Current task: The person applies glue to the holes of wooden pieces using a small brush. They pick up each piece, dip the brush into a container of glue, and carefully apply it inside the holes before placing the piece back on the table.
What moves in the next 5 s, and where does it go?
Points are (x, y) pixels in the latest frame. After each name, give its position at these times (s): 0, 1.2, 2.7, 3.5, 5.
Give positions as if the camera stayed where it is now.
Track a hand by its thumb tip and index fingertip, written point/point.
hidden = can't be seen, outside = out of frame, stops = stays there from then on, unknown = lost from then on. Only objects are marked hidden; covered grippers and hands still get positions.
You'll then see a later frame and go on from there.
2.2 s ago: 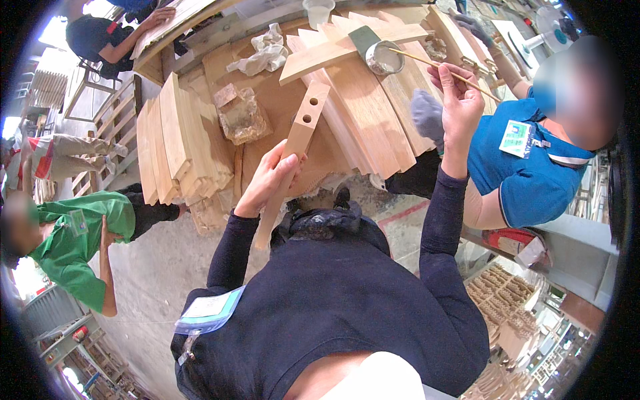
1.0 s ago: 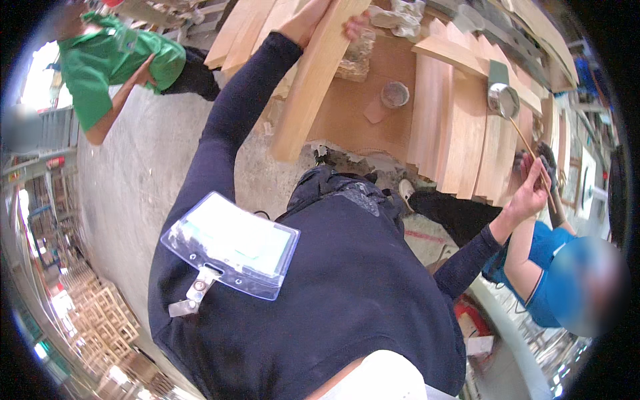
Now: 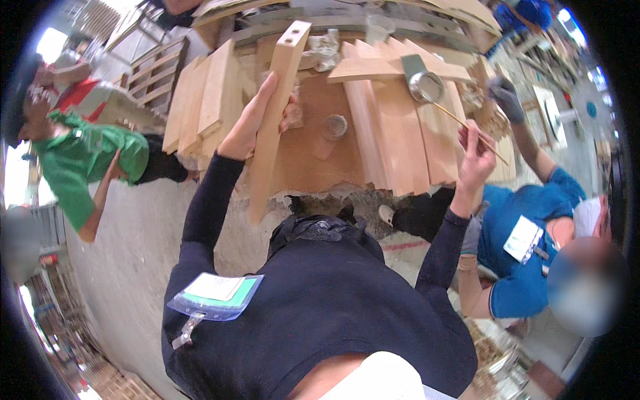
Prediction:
thin glue brush with wooden handle: (466, 126) (454, 115) (416, 122) (395, 152) (446, 68)
mitred wooden piece with dowel holes: (274, 115) (310, 158) (323, 151) (321, 153) (330, 151)
left hand: (272, 76)/(292, 103) (314, 150)/(322, 154) (319, 152)/(333, 153) (318, 151)/(333, 153) (339, 149)/(335, 150)
right hand: (474, 129)/(472, 129) (455, 114)/(453, 113) (424, 128)/(427, 123) (402, 160)/(411, 156) (421, 70)/(431, 68)

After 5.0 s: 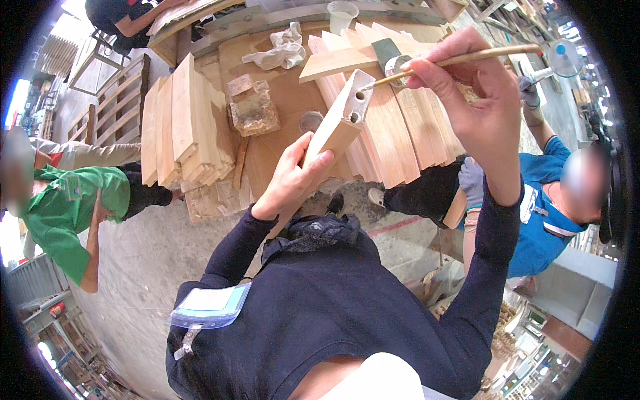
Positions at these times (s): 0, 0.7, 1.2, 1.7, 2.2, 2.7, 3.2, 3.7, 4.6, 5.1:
thin glue brush with wooden handle: (445, 62) (431, 50) (422, 86) (399, 128) (398, 127) (422, 110) (425, 118) (443, 105) (447, 118) (452, 161)
mitred wooden piece with dowel holes: (320, 155) (316, 153) (296, 140) (301, 143) (310, 143) (316, 147) (312, 162) (267, 131) (230, 19) outside
left hand: (331, 152)/(325, 152) (319, 153)/(328, 144) (285, 147)/(315, 151) (294, 147)/(319, 140) (307, 148)/(326, 141) (312, 151)/(331, 148) (305, 171)/(327, 163) (253, 110)/(288, 128) (245, 25)/(237, 24) outside
right hand: (419, 66)/(428, 63) (409, 58)/(418, 55) (443, 96)/(441, 92) (424, 136)/(427, 129) (417, 133)/(422, 128) (431, 117)/(435, 116) (432, 125)/(437, 121) (459, 116)/(456, 117) (461, 136)/(460, 132) (461, 167)/(459, 167)

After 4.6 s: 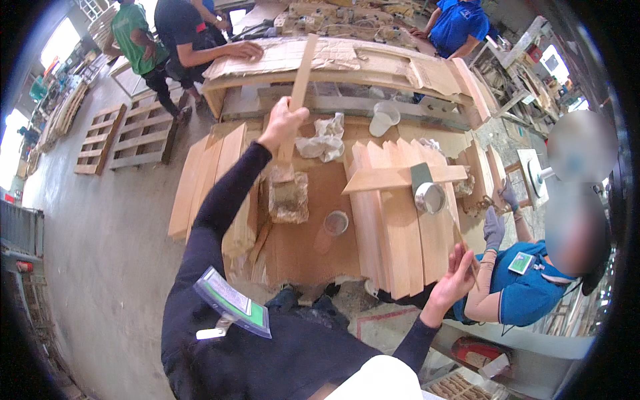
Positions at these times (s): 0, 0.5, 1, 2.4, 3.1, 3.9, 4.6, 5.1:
thin glue brush with wooden handle: (461, 240) (458, 277) (454, 236) (410, 273) (420, 269) (465, 230) (462, 207) (455, 200)
mitred wooden piece with dowel holes: (297, 100) (282, 63) (290, 62) stops
mitred wooden piece with dowel holes: (230, 165) (230, 165) (230, 165) (226, 146) (209, 165) (326, 258) (344, 259) (342, 261)
left hand: (309, 112)/(300, 106) (292, 64)/(282, 63) (277, 72)/(274, 56) (233, 147)/(227, 146) (199, 160)/(213, 152) (333, 271)/(329, 247) (346, 274)/(352, 252) (344, 273)/(349, 252)
right hand: (470, 256)/(469, 252) (465, 282)/(463, 282) (462, 246)/(459, 247) (414, 275)/(415, 274) (422, 271)/(422, 270) (469, 229)/(467, 230) (463, 202)/(462, 206) (454, 195)/(454, 201)

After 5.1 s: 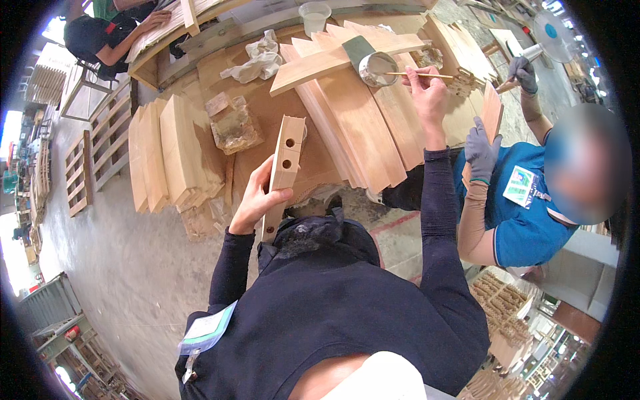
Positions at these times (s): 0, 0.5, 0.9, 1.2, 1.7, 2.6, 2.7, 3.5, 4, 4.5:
thin glue brush with wooden handle: (412, 74) (415, 85) (418, 90) (399, 101) (368, 117) (358, 170) (357, 172) (363, 140) (377, 155) (325, 175)
mitred wooden piece with dowel holes: (282, 178) (285, 172) (294, 169) (297, 170) (294, 173) (293, 183) (292, 184) (291, 196) (289, 192) (282, 205)
left hand: (289, 191)/(292, 166) (293, 183)/(299, 161) (305, 175)/(308, 156) (305, 177)/(310, 156) (303, 190)/(309, 161) (301, 198)/(305, 162) (301, 199)/(305, 163) (298, 215)/(304, 177) (304, 204)/(302, 172) (299, 215)/(294, 185)
right hand: (408, 68)/(411, 76) (422, 82)/(420, 84) (424, 87)/(422, 88) (418, 100)/(413, 103) (384, 118)/(383, 118) (378, 163)/(380, 170) (376, 165)/(379, 171) (382, 133)/(381, 144) (380, 149)/(391, 137) (293, 189)/(307, 178)

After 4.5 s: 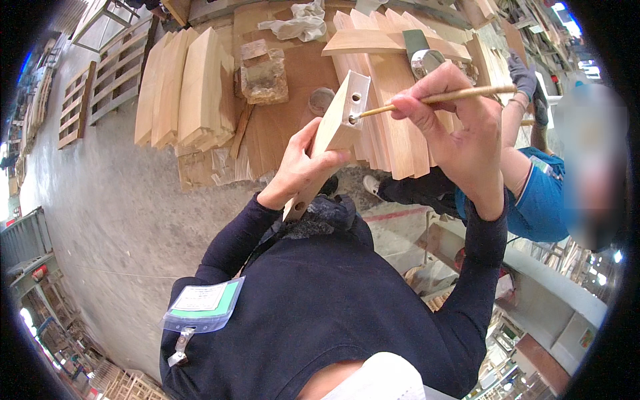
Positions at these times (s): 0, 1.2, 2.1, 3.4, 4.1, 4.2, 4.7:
thin glue brush with wooden handle: (432, 99) (449, 93) (420, 111) (414, 116) (419, 103) stops
left hand: (346, 157)/(341, 130) (329, 175)/(342, 134) (334, 151)/(342, 126) (336, 158)/(342, 130) (336, 165)/(344, 130) (338, 165)/(344, 128) (333, 161)/(340, 131)
right hand: (397, 103)/(410, 99) (474, 92)/(467, 93) (443, 118)/(442, 118) (433, 119)/(429, 120) (433, 108)/(434, 107) (433, 110)/(438, 108) (437, 113)/(453, 119)

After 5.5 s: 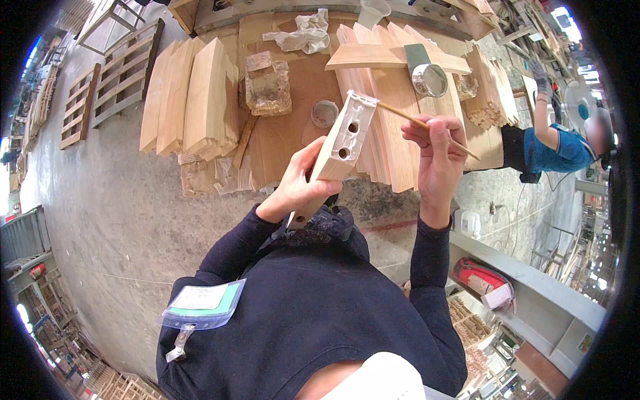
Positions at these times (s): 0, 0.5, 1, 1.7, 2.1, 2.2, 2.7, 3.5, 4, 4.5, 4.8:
thin glue brush with wooden handle: (421, 123) (424, 120) (414, 116) (435, 109) (421, 140) (431, 141) (440, 137) (433, 113) (424, 110) (418, 130) (440, 119)
mitred wooden piece with dowel holes: (331, 161) (333, 159) (329, 157) (327, 157) (326, 153) (326, 149) (317, 138) (311, 144) (319, 148) (320, 143) (324, 144)
left hand: (333, 185)/(344, 149) (335, 183)/(346, 149) (337, 182)/(343, 142) (332, 170)/(340, 148) (341, 167)/(337, 136) (345, 164)/(334, 133) (339, 154)/(318, 119) (319, 158)/(334, 132) (324, 165)/(342, 138) (325, 159)/(343, 132) (333, 156)/(344, 130)
right hand: (434, 126)/(433, 123) (443, 123)/(439, 125) (427, 125)/(433, 122) (449, 119)/(453, 122) (444, 139)/(441, 141) (451, 141)/(451, 143) (444, 134)/(454, 133) (458, 113)/(452, 117) (442, 109)/(440, 113) (440, 130)/(439, 133) (447, 111)/(455, 113)

